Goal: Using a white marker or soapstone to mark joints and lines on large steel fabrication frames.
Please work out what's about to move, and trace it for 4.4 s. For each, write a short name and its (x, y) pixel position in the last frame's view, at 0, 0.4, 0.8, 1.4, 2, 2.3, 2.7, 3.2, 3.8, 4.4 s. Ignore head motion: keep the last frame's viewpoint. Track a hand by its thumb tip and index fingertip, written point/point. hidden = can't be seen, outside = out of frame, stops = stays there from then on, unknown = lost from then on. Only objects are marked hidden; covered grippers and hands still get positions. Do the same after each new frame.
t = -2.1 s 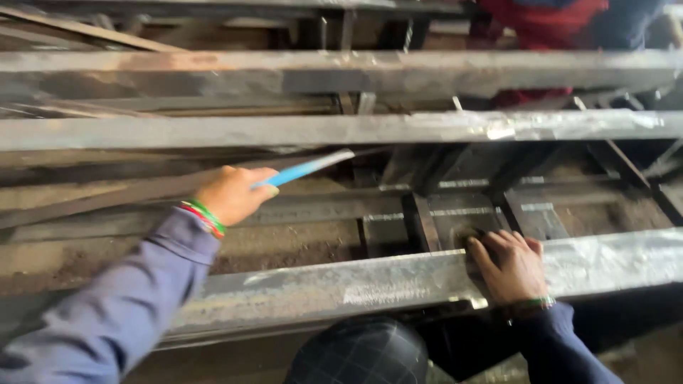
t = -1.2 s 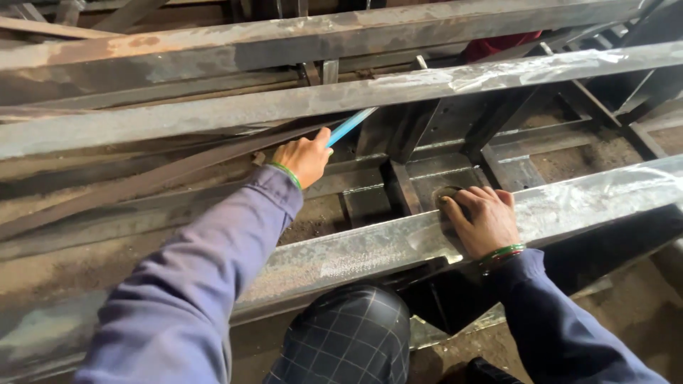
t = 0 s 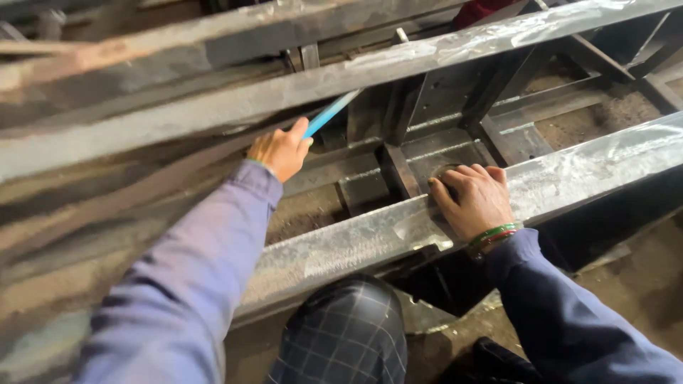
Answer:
blue steel chisel: (317, 124) (287, 130) (274, 134) (354, 131) (354, 128) (396, 125) (387, 118) (372, 128) (380, 122) (353, 128)
left hand: (307, 143)/(300, 132) (275, 152)/(269, 142) (265, 154)/(260, 136) (346, 150)/(350, 139) (351, 147)/(355, 128) (389, 142)/(388, 122) (381, 132)/(388, 114) (371, 143)/(373, 121) (372, 138)/(378, 116) (347, 143)/(355, 127)
right hand: (433, 184)/(439, 187) (433, 184)/(443, 194) (434, 184)/(445, 198) (449, 190)/(456, 198) (453, 191)/(459, 200) (448, 192)/(454, 199) (443, 195)/(449, 203) (441, 195)/(447, 204) (435, 199)/(444, 209) (436, 201)/(445, 209)

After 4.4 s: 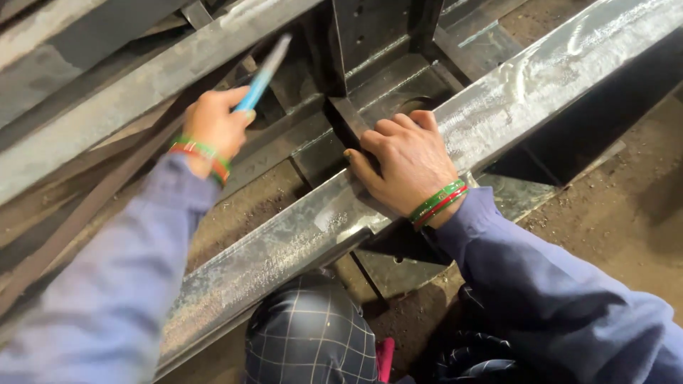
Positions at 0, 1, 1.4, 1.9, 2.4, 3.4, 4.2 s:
blue steel chisel: (252, 96) (300, 126) (295, 126) (254, 119) (268, 125) (341, 128) (337, 145)
left hand: (253, 117)/(256, 93) (290, 140)/(290, 138) (290, 136)/(290, 134) (243, 131)/(249, 122) (255, 137)/(264, 130) (334, 132)/(333, 129) (330, 163)/(332, 154)
right hand: (350, 155)/(370, 156) (351, 158)/(376, 165) (352, 161)/(377, 167) (359, 155)/(383, 163) (360, 159)/(383, 164) (358, 169)/(381, 170) (355, 175)/(375, 177)

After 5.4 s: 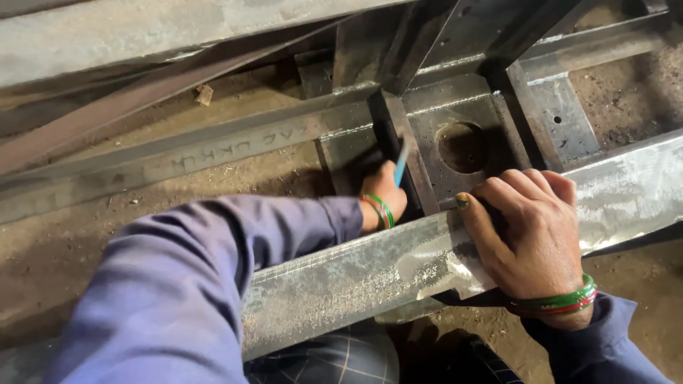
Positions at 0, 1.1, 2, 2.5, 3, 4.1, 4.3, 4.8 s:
blue steel chisel: (399, 171) (373, 133) (362, 116) (216, 166) (356, 126) (280, 169) (277, 170) (289, 171)
left hand: (396, 189)/(395, 174) (367, 156)/(371, 132) (351, 129)/(343, 134) (189, 178)/(213, 160) (326, 138)/(353, 119) (252, 180)/(270, 168) (257, 183)/(272, 168) (270, 177)/(288, 166)
right hand: (465, 200)/(475, 204) (458, 197)/(470, 198) (473, 203)/(482, 206) (480, 197)/(491, 204) (475, 205)/(486, 211) (477, 196)/(489, 204) stops

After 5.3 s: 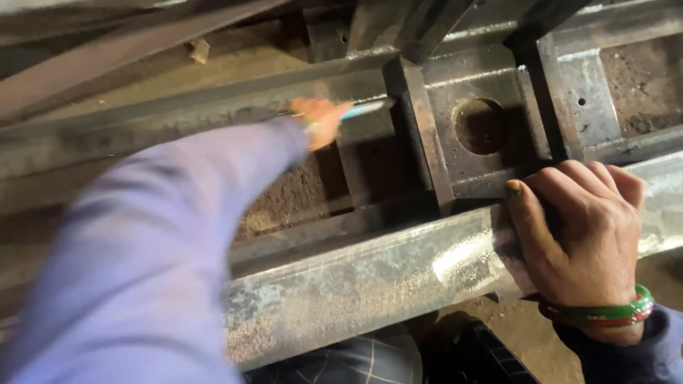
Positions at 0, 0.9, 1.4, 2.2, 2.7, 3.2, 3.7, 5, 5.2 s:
blue steel chisel: (353, 111) (315, 105) (369, 79) (341, 101) (352, 94) (366, 87) (399, 115) (418, 97) (414, 115)
left hand: (325, 124)/(349, 105) (289, 120)/(304, 103) (349, 103)/(352, 89) (337, 108)/(339, 113) (349, 101)/(346, 113) (360, 97)/(358, 107) (392, 131)/(393, 120) (416, 117)/(411, 94) (421, 135)/(411, 114)
right hand: (513, 186)/(525, 193) (504, 183)/(519, 196) (505, 184)/(520, 192) (512, 185)/(525, 190) (510, 185)/(525, 195) (517, 185)/(531, 191) (524, 190)/(535, 196) (530, 191)/(544, 201) (531, 200)/(541, 204)

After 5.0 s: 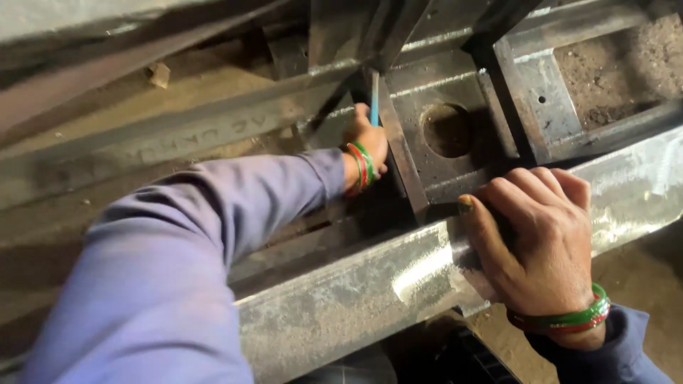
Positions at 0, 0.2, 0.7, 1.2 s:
blue steel chisel: (375, 113) (372, 130) (361, 141) (257, 149)
left hand: (374, 132)/(368, 110) (379, 149)/(369, 130) (356, 145)/(370, 166) (244, 172)/(251, 157)

